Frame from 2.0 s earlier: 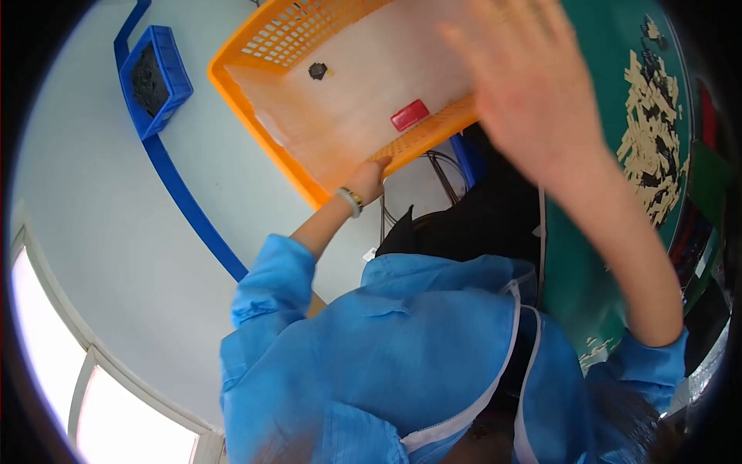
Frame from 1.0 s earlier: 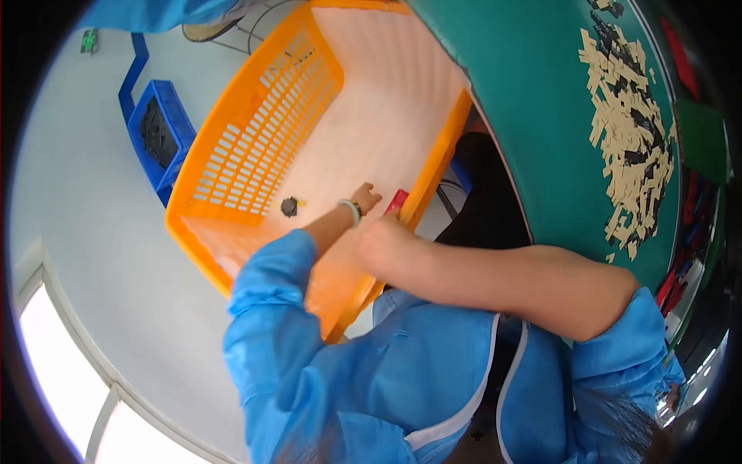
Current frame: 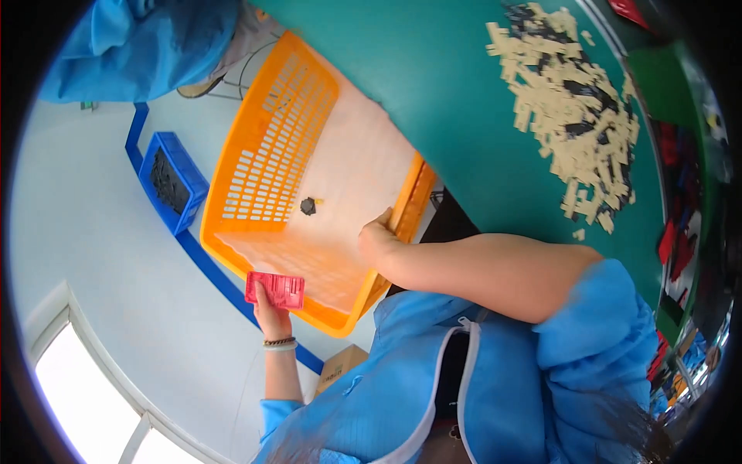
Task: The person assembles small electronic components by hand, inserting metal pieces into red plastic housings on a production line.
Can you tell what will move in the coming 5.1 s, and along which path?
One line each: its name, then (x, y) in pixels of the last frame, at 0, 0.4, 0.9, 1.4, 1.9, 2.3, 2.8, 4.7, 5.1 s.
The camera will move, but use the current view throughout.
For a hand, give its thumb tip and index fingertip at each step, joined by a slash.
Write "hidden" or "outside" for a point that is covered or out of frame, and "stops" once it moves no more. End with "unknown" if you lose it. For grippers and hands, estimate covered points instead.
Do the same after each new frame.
orange plastic basket: (319, 191) (372, 203) stops
red plastic housing: (276, 290) (280, 268) (634, 344) (634, 287) (642, 333) stops
red plastic housing: hidden hidden hidden hidden hidden (664, 150) (631, 282) (627, 336) (627, 336)
red plastic housing: hidden hidden hidden hidden outside outside (688, 155) (637, 304) (637, 304)
red plastic housing: hidden hidden hidden hidden hidden outside (631, 107) (606, 287) (606, 287)
small black adhesive strip: hidden hidden hidden hidden hidden hidden hidden (631, 253) (635, 236)
left hand: (254, 285)/(260, 274) (260, 259)/(267, 253) (440, 239)/(451, 230) (633, 260)/(650, 266) outside outside (580, 106)/(613, 123) (620, 234)/(628, 236) (627, 223)/(640, 235)
right hand: (388, 247)/(386, 237) (356, 299)/(350, 292) (503, 336)/(477, 314) (521, 336)/(520, 319) (641, 237)/(652, 217) (645, 160)/(646, 146) (594, 308)/(605, 302) (626, 292)/(633, 272) (635, 239)/(647, 220)

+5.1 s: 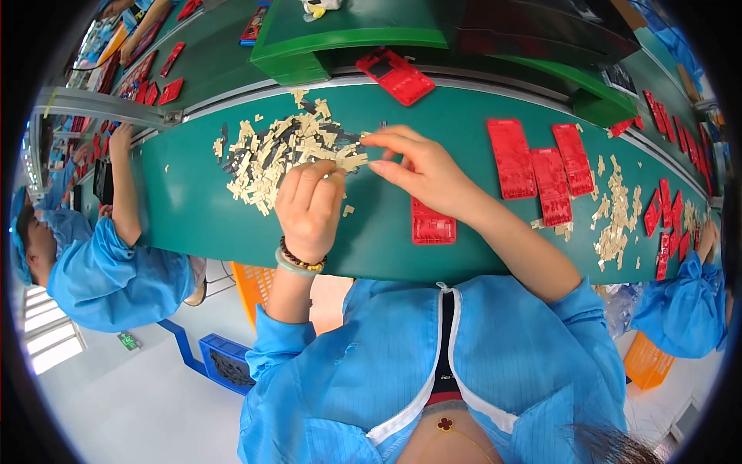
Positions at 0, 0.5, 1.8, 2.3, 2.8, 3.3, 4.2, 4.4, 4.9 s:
red plastic housing: (432, 203) (432, 203) (432, 203) (432, 203) (436, 221) (436, 221) (436, 221) (434, 221) (431, 91)
small black adhesive strip: (351, 169) (413, 186) (476, 233) (461, 207) (437, 171) (431, 184) (433, 183) hidden hidden
left hand: (338, 174)/(337, 173) (408, 190)/(412, 189) (464, 236)/(470, 228) (439, 204)/(462, 191) (431, 231)/(432, 200) (431, 226)/(433, 199) (431, 219)/(435, 194) (438, 205)/(441, 177) (402, 131)/(401, 92)
right hand: (379, 158)/(367, 139) (429, 189)/(420, 173) (475, 245)/(489, 229) (534, 220)/(547, 191) (447, 168)/(447, 170) (441, 181)/(443, 182) (452, 203)/(452, 186) (445, 273)/(443, 251) (445, 136)/(442, 115)

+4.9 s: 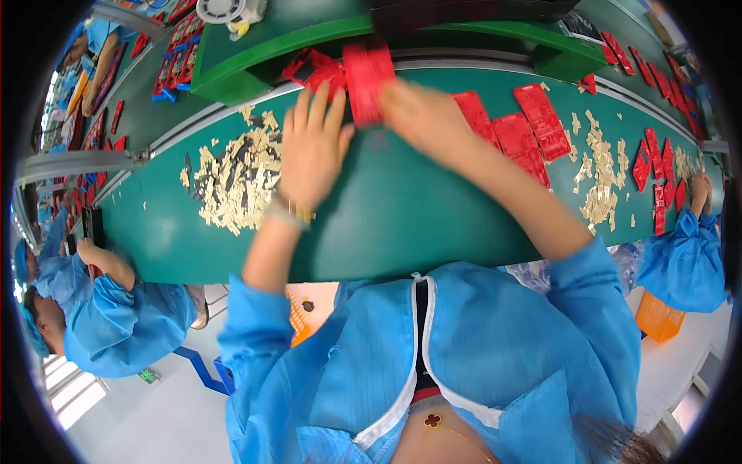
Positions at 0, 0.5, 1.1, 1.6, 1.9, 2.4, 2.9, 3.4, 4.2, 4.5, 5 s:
red plastic housing: (475, 125) (449, 162) (411, 190) stops
red housing with black patch: (315, 72) (292, 54) hidden hidden hidden hidden hidden hidden hidden hidden hidden
small black adhesive strip: hidden (327, 135) (325, 131) (377, 173) (393, 195) (424, 223) (421, 218) (404, 155) (399, 155) (402, 154) hidden
left hand: (349, 129)/(338, 91) (321, 141)/(316, 123) (330, 148)/(323, 134) (371, 185)/(376, 186) (393, 204)/(393, 197) (415, 229)/(420, 214) (412, 220)/(414, 211) (403, 192)/(398, 167) (415, 202)/(408, 176) (413, 198)/(406, 173) (415, 174)/(411, 148)
right hand: (394, 125)/(386, 104) (441, 243)/(427, 211) (408, 192)/(399, 174) (389, 176)/(384, 158) (405, 205)/(400, 192) (430, 227)/(435, 209) (437, 227)/(444, 212) (406, 149)/(412, 152) (404, 151)/(410, 151) (413, 166)/(414, 155) (432, 240)/(429, 225)

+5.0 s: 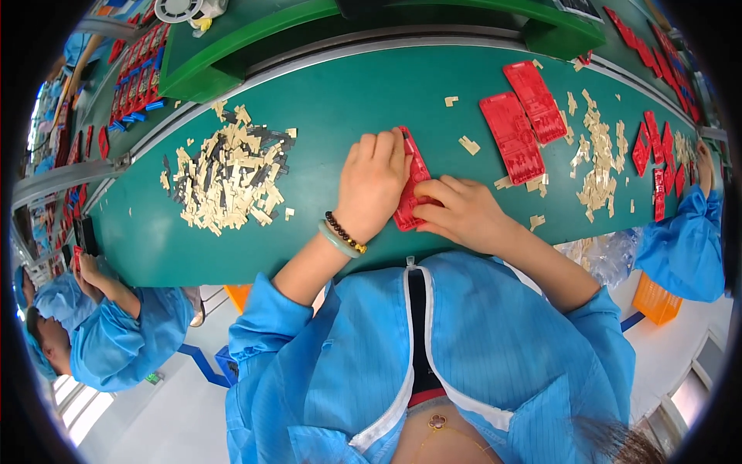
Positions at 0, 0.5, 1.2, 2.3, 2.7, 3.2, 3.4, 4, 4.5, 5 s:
red plastic housing: (512, 138) (512, 138) (406, 161) (394, 187) stops
small black adhesive strip: hidden hidden (266, 143) (296, 139) (318, 126) (302, 144) (311, 143) (397, 178) (405, 206) (370, 159)
left hand: (406, 161)/(402, 134) (279, 145)/(272, 131) (275, 151)/(264, 133) (288, 171)/(276, 149) (323, 142)/(315, 145) (312, 149)/(283, 129) (323, 152)/(325, 159) (392, 207)/(386, 203) (393, 219)/(395, 199) (363, 168)/(355, 141)
right hand: (425, 231)/(422, 215) (409, 57)/(394, 14) (437, 208)/(433, 198) (313, 136)/(305, 128) (331, 132)/(311, 113) (310, 142)/(309, 135) (315, 139)/(319, 131) (411, 172)/(404, 162) (412, 210)/(420, 194) (386, 180)/(394, 166)

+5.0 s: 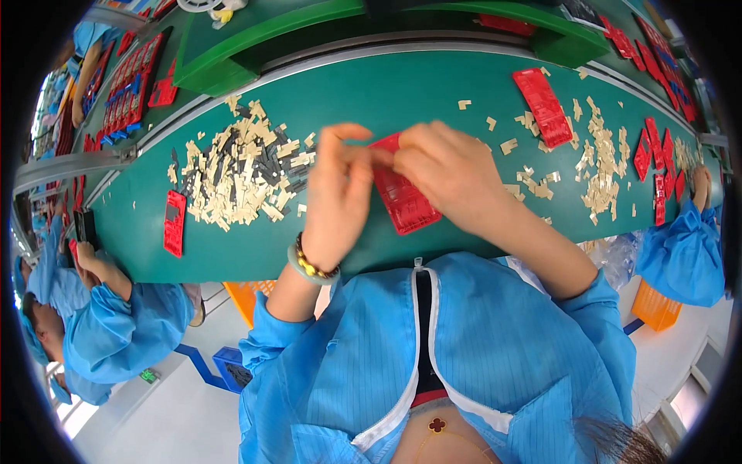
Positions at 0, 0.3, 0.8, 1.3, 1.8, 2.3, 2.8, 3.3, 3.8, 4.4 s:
red plastic housing: (405, 186) (403, 186) (405, 186) (405, 184) (406, 181) (386, 81) hidden hidden hidden hidden
red housing with black patch: (174, 223) (174, 223) (174, 223) (174, 223) (174, 223) (176, 221) (434, 210) (397, 200) (402, 207) (402, 207)
small black adhesive strip: (381, 157) (390, 142) (384, 146) (390, 143) (392, 143) hidden hidden hidden hidden hidden
small black adhesive strip: hidden hidden hidden hidden hidden hidden (319, 146) (325, 159) (345, 161) (386, 192)
left hand: (374, 165)/(367, 139) (409, 195)/(400, 166) (410, 194)/(399, 165) (404, 189)/(398, 165) (412, 188)/(402, 164) (186, 239)/(169, 220) (324, 185)/(320, 174) (316, 162)/(310, 151) (343, 187)/(335, 171) (387, 201)/(387, 191)
right hand: (397, 178)/(406, 164) (395, 135)/(400, 139) (391, 141)/(397, 142) (413, 152)/(410, 141) (408, 155)/(400, 133) (411, 125)/(401, 110) (413, 220)/(390, 186) (388, 185)/(370, 162) (348, 151)/(339, 137) (400, 185)/(391, 180)

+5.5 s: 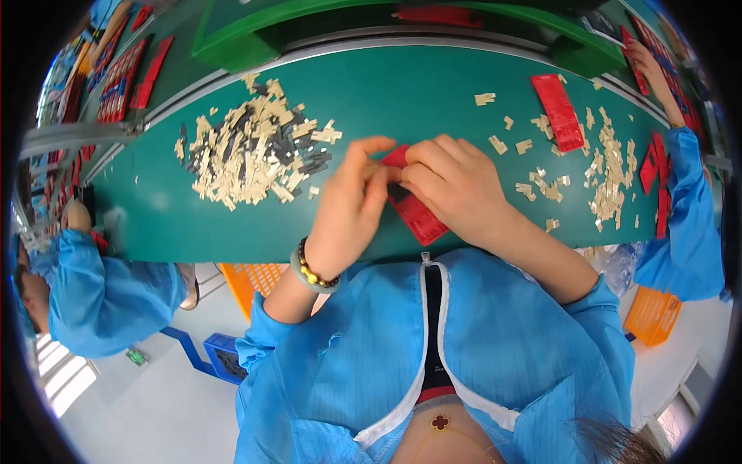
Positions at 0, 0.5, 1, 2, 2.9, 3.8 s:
red plastic housing: (558, 113) (558, 113) (558, 113) (558, 113) (558, 113) (431, 162)
small black adhesive strip: hidden hidden hidden hidden (192, 136) (377, 173)
left hand: (380, 179)/(387, 147) (412, 215)/(401, 187) (411, 214)/(401, 187) (416, 189)/(406, 150) (208, 147)/(201, 138) (356, 205)/(363, 192)
right hand: (412, 186)/(413, 176) (396, 159)/(401, 159) (397, 160)/(402, 159) (446, 246)/(441, 229) (594, 170)/(586, 140) (419, 175)/(415, 158)

